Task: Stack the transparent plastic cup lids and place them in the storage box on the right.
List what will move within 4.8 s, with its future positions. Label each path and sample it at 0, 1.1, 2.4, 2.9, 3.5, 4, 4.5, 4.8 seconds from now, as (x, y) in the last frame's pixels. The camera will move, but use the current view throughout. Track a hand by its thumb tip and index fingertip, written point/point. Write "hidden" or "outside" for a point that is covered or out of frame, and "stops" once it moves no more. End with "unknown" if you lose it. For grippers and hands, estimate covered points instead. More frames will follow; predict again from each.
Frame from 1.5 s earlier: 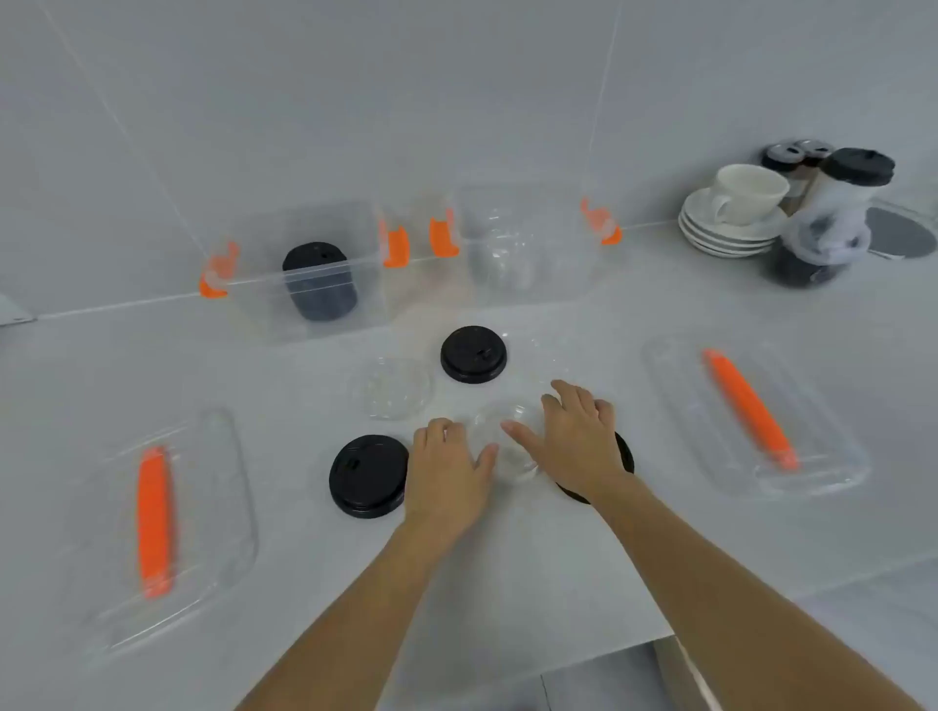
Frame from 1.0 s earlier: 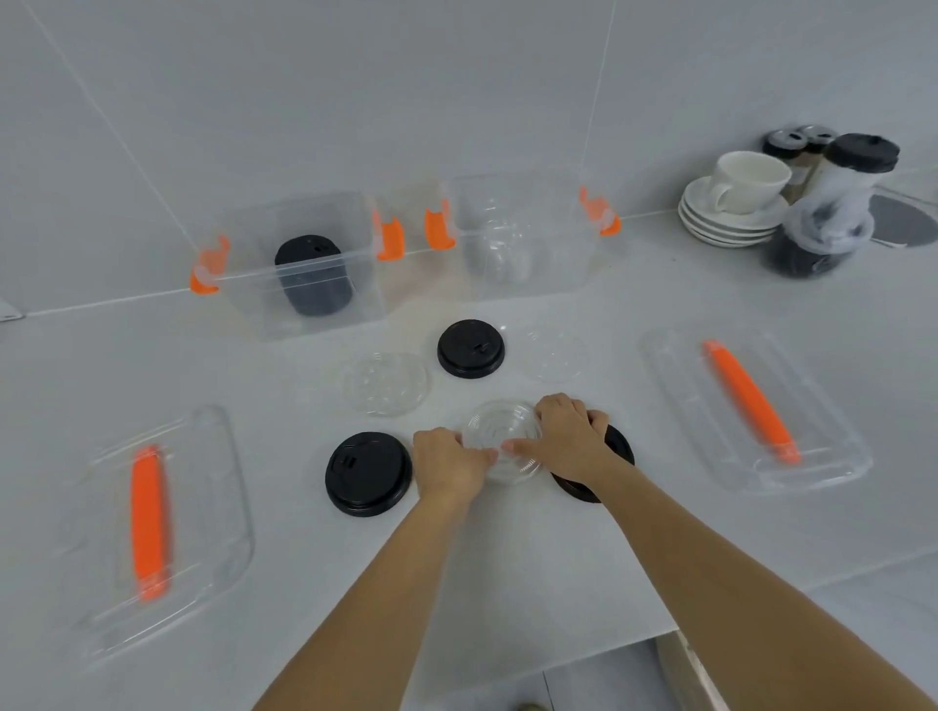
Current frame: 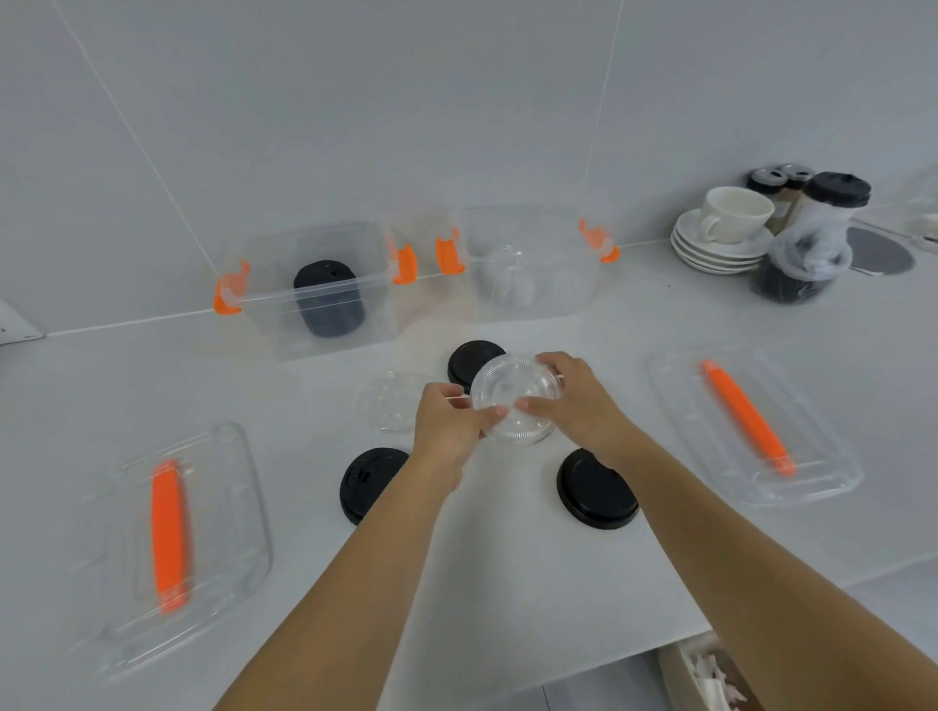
transparent cup lid: (516, 396) (556, 345) (562, 358) (506, 318) (394, 354) (390, 380) (398, 386) (394, 387)
transparent cup lid: hidden hidden (555, 370) (501, 331) (398, 365) (399, 392) (406, 398) (401, 400)
left hand: (507, 408)/(469, 390) (551, 353)/(531, 354) (561, 366)/(529, 353) (480, 320)/(462, 308) (363, 355)/(358, 353) (366, 391)/(362, 392) (363, 375)/(350, 396) (384, 389)/(372, 399)
right hand: (513, 396)/(529, 353) (554, 347)/(563, 337) (560, 360)/(563, 334) (500, 320)/(510, 291) (391, 350)/(402, 332) (382, 379)/(410, 380) (397, 366)/(435, 384) (395, 385)/(414, 390)

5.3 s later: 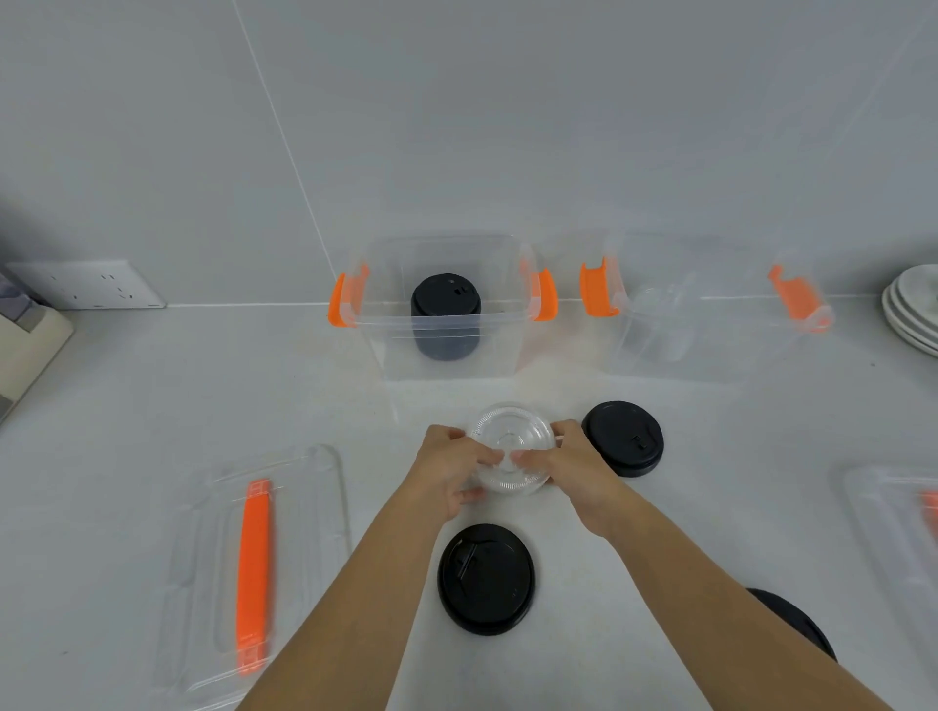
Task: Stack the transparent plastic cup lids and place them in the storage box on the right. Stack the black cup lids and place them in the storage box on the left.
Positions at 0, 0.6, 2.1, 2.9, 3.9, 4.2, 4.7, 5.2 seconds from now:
transparent cup lid: (511, 446) (535, 426) (687, 282) (680, 296) (676, 288) stops
transparent cup lid: (511, 450) (534, 430) (681, 291) (675, 303) hidden hidden hidden hidden
transparent cup lid: (511, 454) (534, 435) (685, 294) (679, 306) hidden hidden hidden hidden
left hand: (505, 459)/(477, 437) (524, 433)/(509, 411) (698, 264)/(671, 274) (686, 274)/(647, 288) (744, 189)/(671, 172) (754, 269)/(691, 222) (782, 515)/(713, 426) (765, 625)/(719, 560)
right hand: (508, 456)/(531, 432) (531, 436)/(548, 402) (679, 282)/(686, 283) (686, 259)/(682, 289) (784, 200)/(792, 189) (823, 268)/(853, 211) (855, 530)/(901, 445) outside/(802, 581)

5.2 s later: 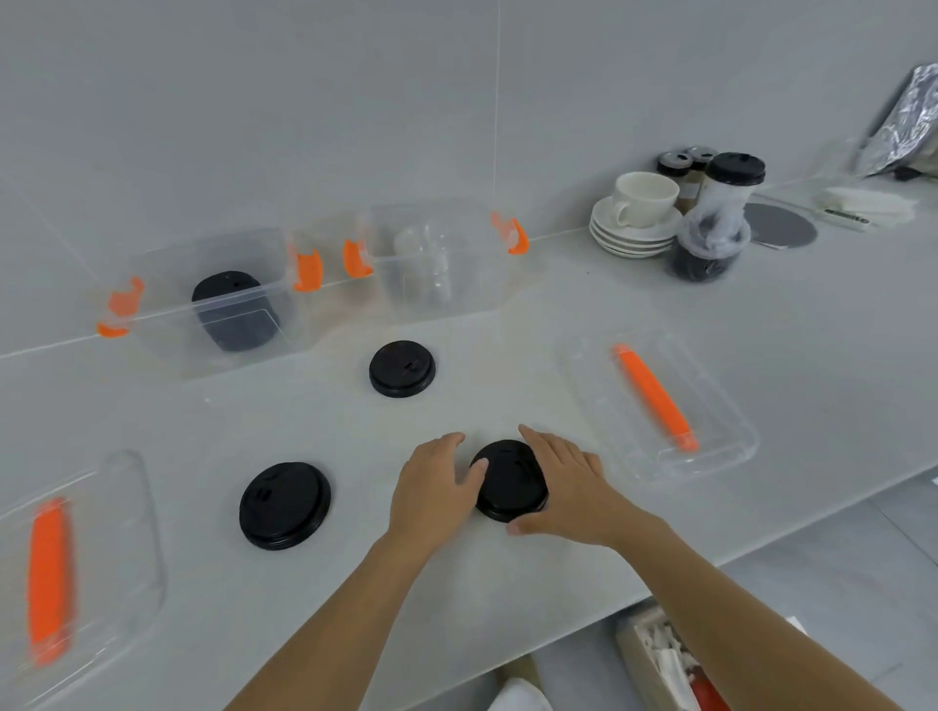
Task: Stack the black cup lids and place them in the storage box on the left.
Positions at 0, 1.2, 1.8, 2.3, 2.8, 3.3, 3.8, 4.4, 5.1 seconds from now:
black cup lid: (510, 479) (498, 457) (502, 472) (462, 417) (407, 363) (403, 377) (404, 381) (395, 374) (294, 424)
black cup lid: (402, 368) (402, 368) (402, 368) (402, 368) (402, 369) (402, 369) (402, 370) (391, 364) (280, 421)
left hand: (483, 455)/(463, 427) (464, 435)/(449, 422) (475, 470)/(477, 465) (437, 411)/(428, 391) (387, 354)/(382, 338) (387, 358)/(376, 343) (381, 361)/(373, 371) (367, 361)/(360, 364) (246, 413)/(241, 421)
right hand: (502, 525)/(517, 422) (492, 488)/(487, 400) (494, 509)/(504, 416) (452, 451)/(466, 367) (404, 366)/(406, 322) (405, 364)/(410, 329) (401, 363)/(403, 344) (392, 372)/(397, 330) (277, 419)/(288, 377)

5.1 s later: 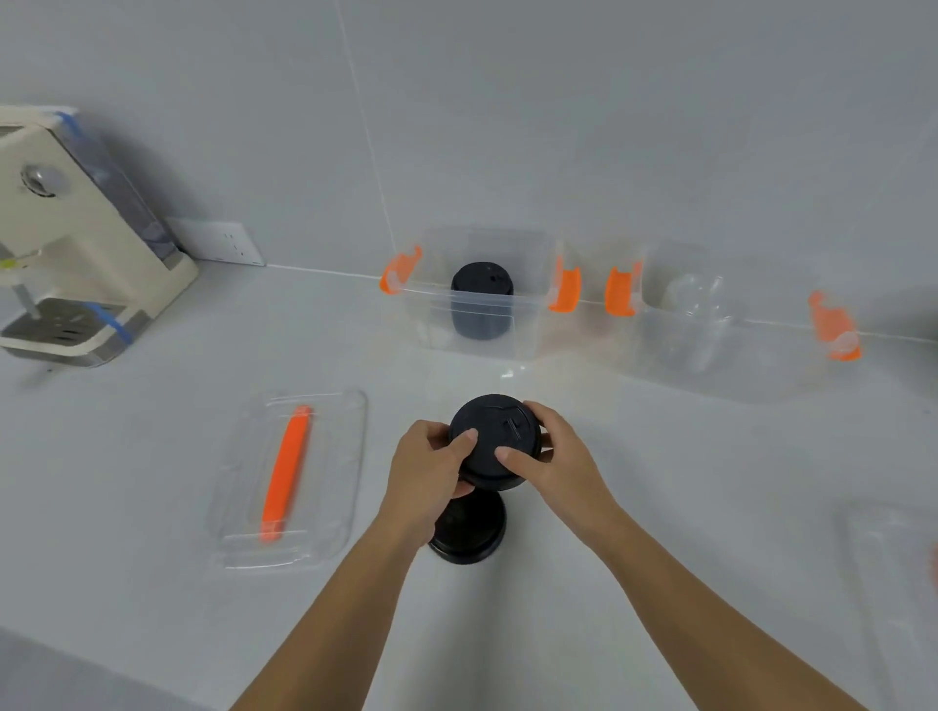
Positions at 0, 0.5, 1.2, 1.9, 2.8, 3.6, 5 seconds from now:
black cup lid: (494, 438) (458, 500) (465, 518) (513, 426) (486, 193) (480, 257) (471, 260)
black cup lid: (494, 447) (461, 506) (468, 522) (512, 435) (486, 210) (481, 271) (474, 275)
black cup lid: (469, 526) (469, 526) (468, 530) (512, 444) (484, 221) (480, 278) (474, 283)
left hand: (470, 426)/(461, 427) (434, 490)/(432, 489) (455, 509)/(456, 510) (501, 409)/(482, 414) (478, 177)/(465, 193) (478, 251)/(474, 263) (455, 234)/(479, 276)
right hand: (495, 449)/(514, 401) (457, 513)/(480, 462) (462, 519)/(468, 486) (511, 427)/(533, 380) (485, 192)/(502, 174) (476, 262)/(488, 260) (477, 237)/(469, 257)

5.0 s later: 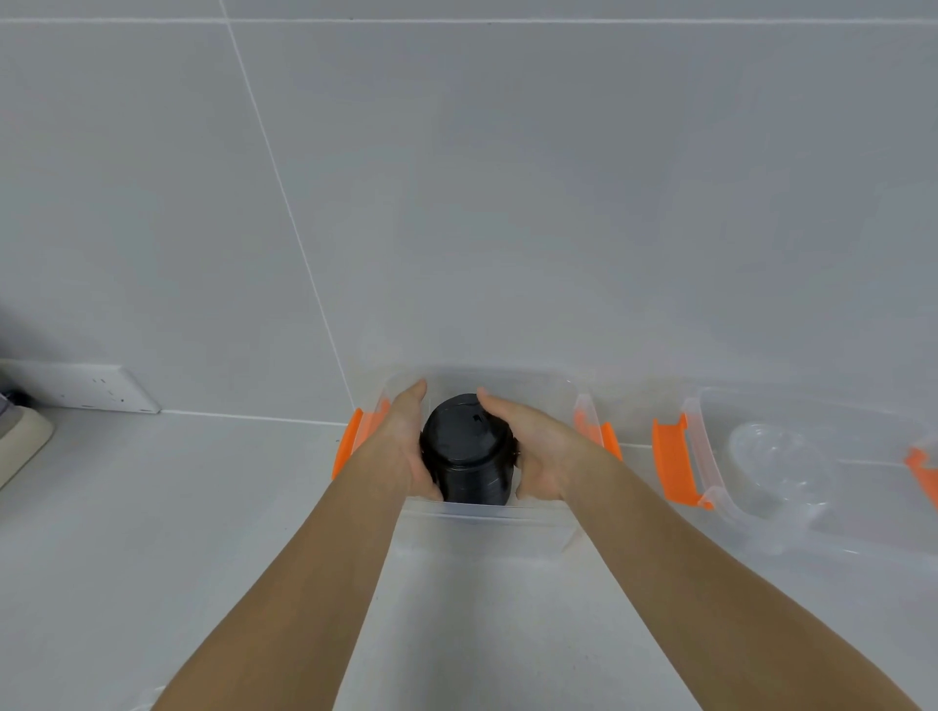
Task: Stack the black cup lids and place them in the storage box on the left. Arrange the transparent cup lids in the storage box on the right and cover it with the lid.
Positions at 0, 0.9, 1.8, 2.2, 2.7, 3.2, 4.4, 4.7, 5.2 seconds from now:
transparent cup lid: (780, 463) hidden hidden hidden (794, 466) (796, 474) (807, 488) (803, 484) (800, 484)
left hand: (437, 383)/(473, 433) (535, 283)/(466, 279) (869, 420)/(766, 357) (820, 443)/(756, 408) (789, 462)/(769, 479) (799, 447)/(745, 453) (786, 424)/(788, 460) (783, 419)/(801, 468) (779, 417)/(794, 470)
right hand: (475, 400)/(464, 426) (614, 279)/(659, 246) (885, 422)/(935, 359) (824, 434)/(829, 413) (801, 450)/(796, 482) (802, 448)/(778, 453) (798, 447)/(772, 471) (799, 438)/(776, 470) (799, 433)/(774, 469)

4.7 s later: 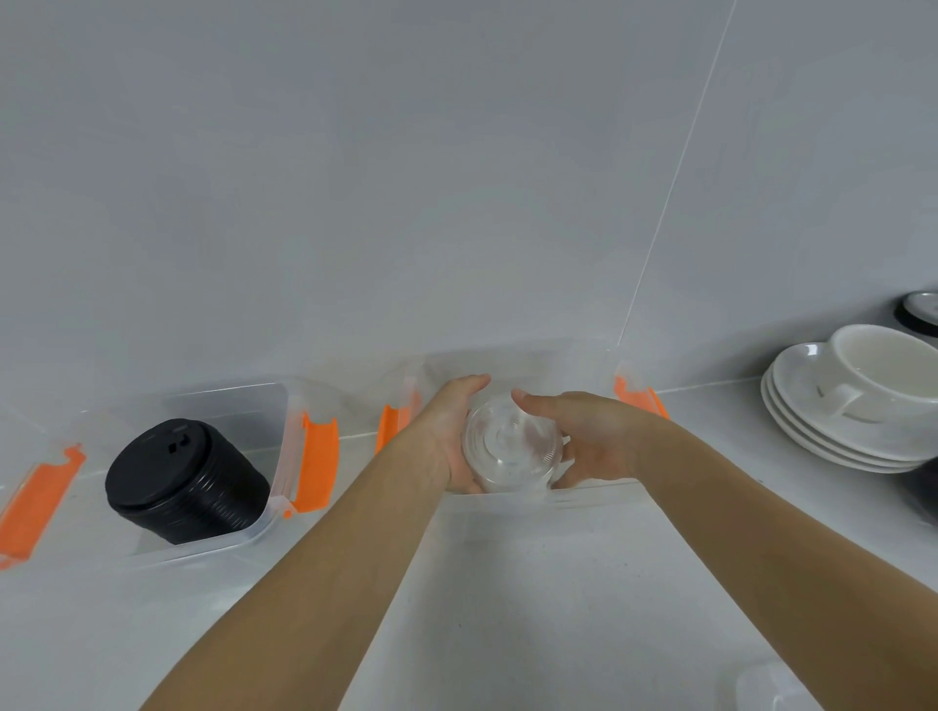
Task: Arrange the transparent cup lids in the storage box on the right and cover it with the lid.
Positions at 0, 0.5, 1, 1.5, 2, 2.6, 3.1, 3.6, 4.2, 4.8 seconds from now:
clear box lid with orange handle: hidden hidden hidden outside outside outside outside (723, 674) (609, 631) (608, 532)
left hand: (496, 381)/(518, 425) (492, 379)/(517, 427) (492, 369)/(500, 414) (516, 278)/(483, 264) (804, 572)/(708, 438) outside/(752, 703) outside outside outside outside
right hand: (511, 396)/(510, 430) (514, 391)/(510, 428) (517, 383)/(521, 419) (641, 290)/(629, 304) outside outside outside outside outside outside

